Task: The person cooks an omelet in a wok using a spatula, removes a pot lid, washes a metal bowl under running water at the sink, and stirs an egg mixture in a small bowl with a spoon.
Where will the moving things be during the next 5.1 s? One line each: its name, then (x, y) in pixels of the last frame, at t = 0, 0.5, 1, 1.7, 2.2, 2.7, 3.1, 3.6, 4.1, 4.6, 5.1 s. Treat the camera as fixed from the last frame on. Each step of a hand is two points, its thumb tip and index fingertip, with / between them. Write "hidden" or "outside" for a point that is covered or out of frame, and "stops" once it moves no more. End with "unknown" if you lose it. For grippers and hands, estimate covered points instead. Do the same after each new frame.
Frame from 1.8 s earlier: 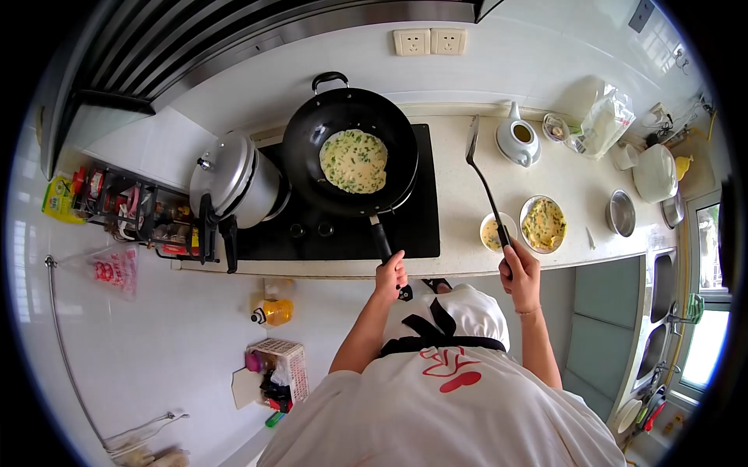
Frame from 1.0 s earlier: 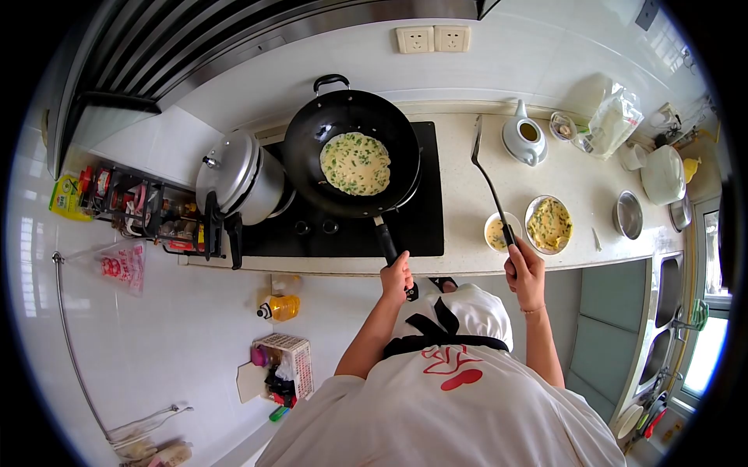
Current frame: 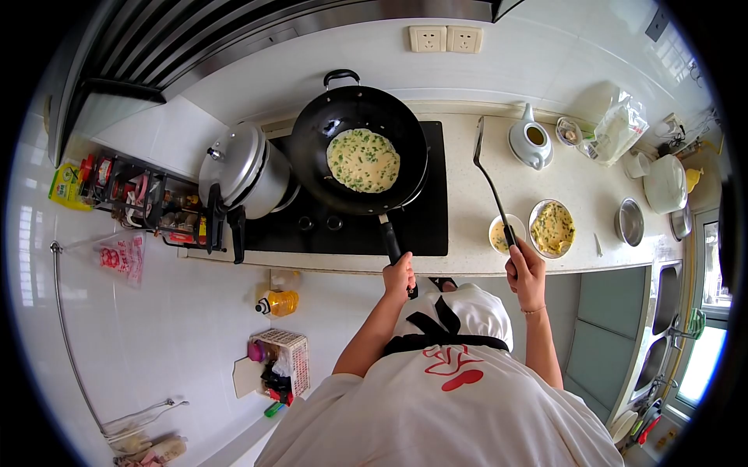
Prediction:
left hand: (411, 252)/(404, 268) (410, 255)/(406, 269) (413, 261)/(406, 275) (413, 266)/(406, 281) (403, 268)/(390, 280) (398, 272)/(384, 284) (401, 270)/(388, 283) (403, 262)/(400, 279) (400, 258)/(393, 275) (387, 262)/(376, 277) (386, 255)/(373, 271)

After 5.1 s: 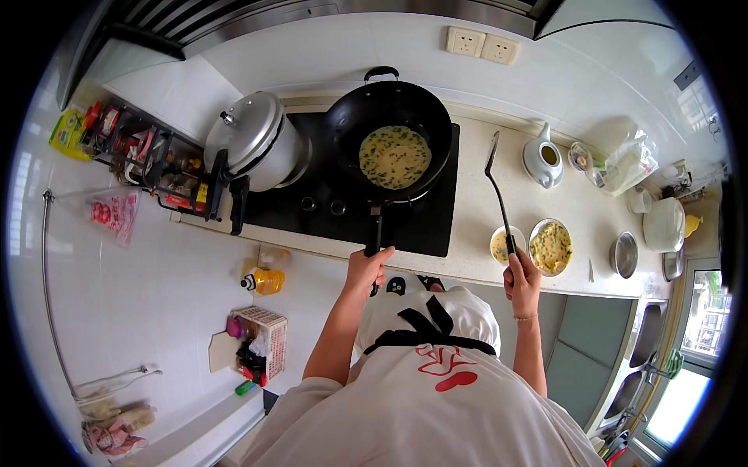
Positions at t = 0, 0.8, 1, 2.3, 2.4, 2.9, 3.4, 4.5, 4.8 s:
metal spatula with black handle: (499, 195) (499, 196) (499, 196) (500, 198) (499, 198) (505, 200) (501, 200) (416, 177) (419, 169)
left hand: (392, 247)/(377, 261) (396, 248)/(385, 263) (395, 250)/(382, 265) (382, 242)/(365, 258) (383, 244)/(370, 259) (383, 250)/(370, 263) (379, 250)/(366, 263) (384, 264)/(370, 270) (368, 267)/(356, 273)
right hand: (512, 257)/(508, 247) (512, 258)/(508, 247) (512, 259)/(508, 248) (515, 259)/(509, 251) (514, 259)/(508, 251) (518, 261)/(512, 253) (515, 261)/(510, 253) (453, 194)/(448, 179) (458, 184)/(452, 168)

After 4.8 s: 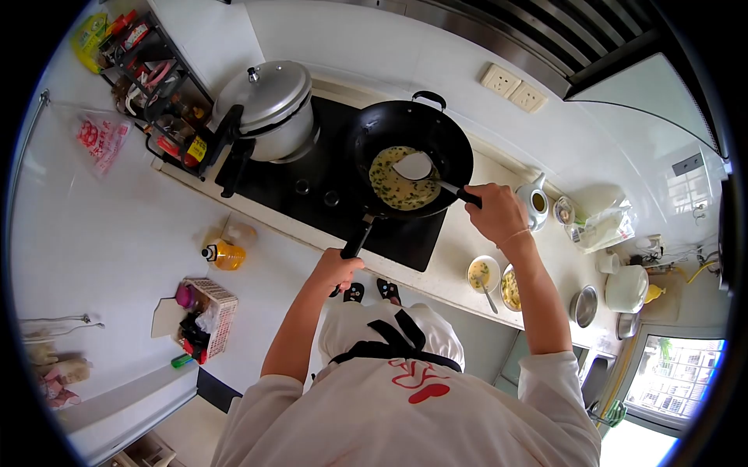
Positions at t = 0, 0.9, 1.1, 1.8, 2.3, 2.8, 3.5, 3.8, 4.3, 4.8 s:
metal spatula with black handle: (441, 183) (452, 152) (459, 165) (383, 177) (426, 177) (444, 201) (425, 183) (424, 180) (427, 172) (446, 169)
left hand: (361, 264)/(348, 268) (361, 271)/(352, 275) (370, 269)/(363, 276) (393, 257)/(384, 267) (396, 257)/(386, 268) (402, 257)/(387, 272) stops
right hand: (473, 206)/(470, 191) (493, 184)/(495, 168) (497, 194)/(497, 180) (413, 198)/(414, 199) (438, 193)/(439, 186) (478, 194)/(477, 192) (449, 167)/(456, 161) (448, 165)/(456, 158) (447, 157)/(453, 148) (468, 140)/(474, 136)

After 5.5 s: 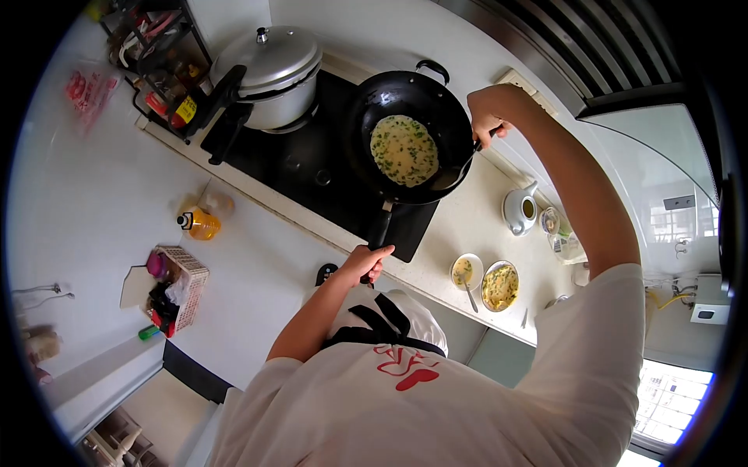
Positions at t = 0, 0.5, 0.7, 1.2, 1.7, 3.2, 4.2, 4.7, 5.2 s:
metal spatula with black handle: (465, 167) (464, 158) (458, 152) (461, 150) (454, 137) (445, 125) (464, 132) (464, 117) (450, 176)
left hand: (393, 247)/(375, 261) (393, 247)/(374, 261) (394, 247)/(374, 260) (393, 248)/(375, 260) (395, 249)/(377, 260) (396, 249)/(378, 261) (397, 249)/(379, 261) (377, 239)/(368, 253) (260, 180)/(255, 185)
right hand: (487, 149)/(481, 142) (475, 141)/(477, 130) (471, 141)/(468, 127) (469, 134)/(465, 123) (465, 121)/(462, 117) (470, 116)/(463, 110) (492, 114)/(485, 104) (505, 117)/(500, 109) (485, 224)/(491, 200)

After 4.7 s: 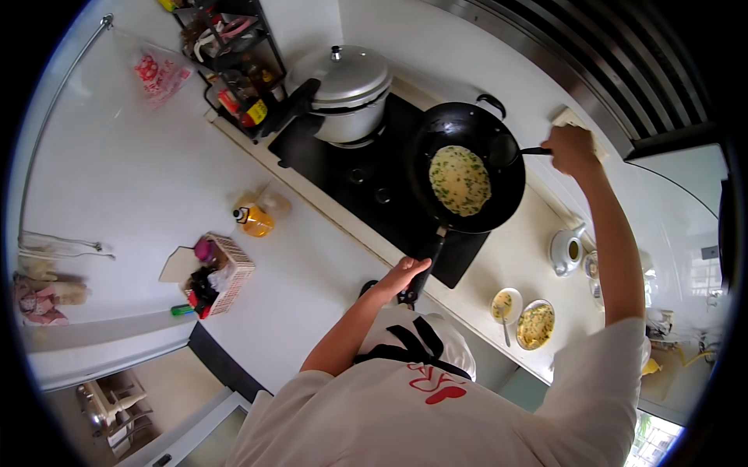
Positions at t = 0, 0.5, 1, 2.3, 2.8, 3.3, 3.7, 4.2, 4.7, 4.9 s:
metal spatula with black handle: (519, 153) (502, 205) (482, 250) (488, 240) (489, 218) (481, 216) (479, 218) (479, 226) (496, 235) (515, 242)
silver pressure cooker lid: (341, 77) (341, 77) (343, 83) (323, 43) (308, 54) (340, 79) stops
left hand: (427, 260)/(416, 272) (324, 188)/(319, 192) (289, 132)/(275, 117) (267, 98)/(261, 99) (260, 108)/(255, 109) (289, 120)/(280, 117) (295, 117)/(282, 121) (356, 188)/(342, 185) (363, 182)/(356, 177) (364, 185)/(360, 176)
right hand: (556, 155)/(552, 148) (528, 258)/(537, 235) (482, 311)/(495, 301) (487, 307)/(500, 295) (492, 284)/(505, 274) (484, 275)/(498, 267) (483, 272)/(495, 265) (481, 280)/(492, 273) (493, 289)/(505, 281) (505, 295)/(517, 288)

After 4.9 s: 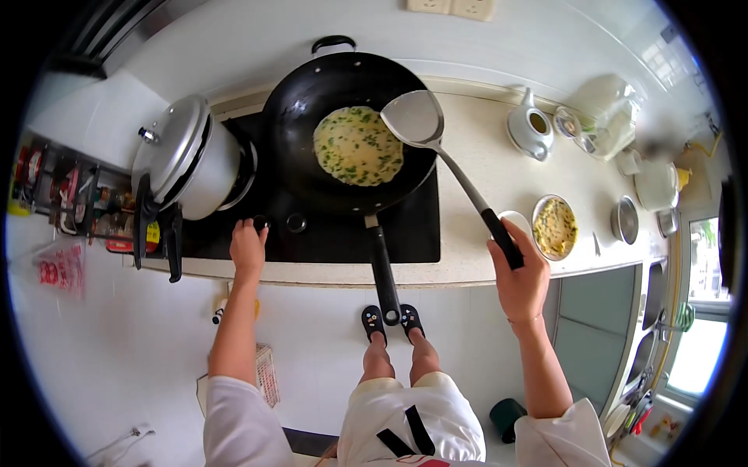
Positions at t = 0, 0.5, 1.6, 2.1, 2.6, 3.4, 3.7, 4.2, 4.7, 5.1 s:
metal spatula with black handle: (458, 173) (405, 127) (405, 169) stops
silver pressure cooker lid: (171, 149) (171, 149) (143, 159) (120, 187) (111, 202) (118, 188) (121, 176) (137, 155) (146, 133) (177, 95)
metal ladle: (186, 172) (186, 172) (186, 172) (142, 162) (146, 160) (146, 160) (146, 160) (146, 160) hidden hidden
left hand: (266, 230)/(256, 224) (281, 363)/(264, 354) (119, 234)/(118, 247) (107, 279)/(107, 288) (111, 289)/(111, 295) (112, 274)/(114, 276) (112, 268)/(113, 271) (110, 244)/(109, 252) (117, 226)/(117, 229) (131, 265)/(130, 273)
right hand: (497, 245)/(507, 225) (483, 200)/(475, 157) (191, 144)/(203, 136) (148, 156)/(150, 150) (162, 118)/(178, 130) (293, 367)/(316, 346) (300, 369)/(303, 355) (291, 397)/(299, 386) (322, 414)/(329, 405) (376, 459)/(385, 452)

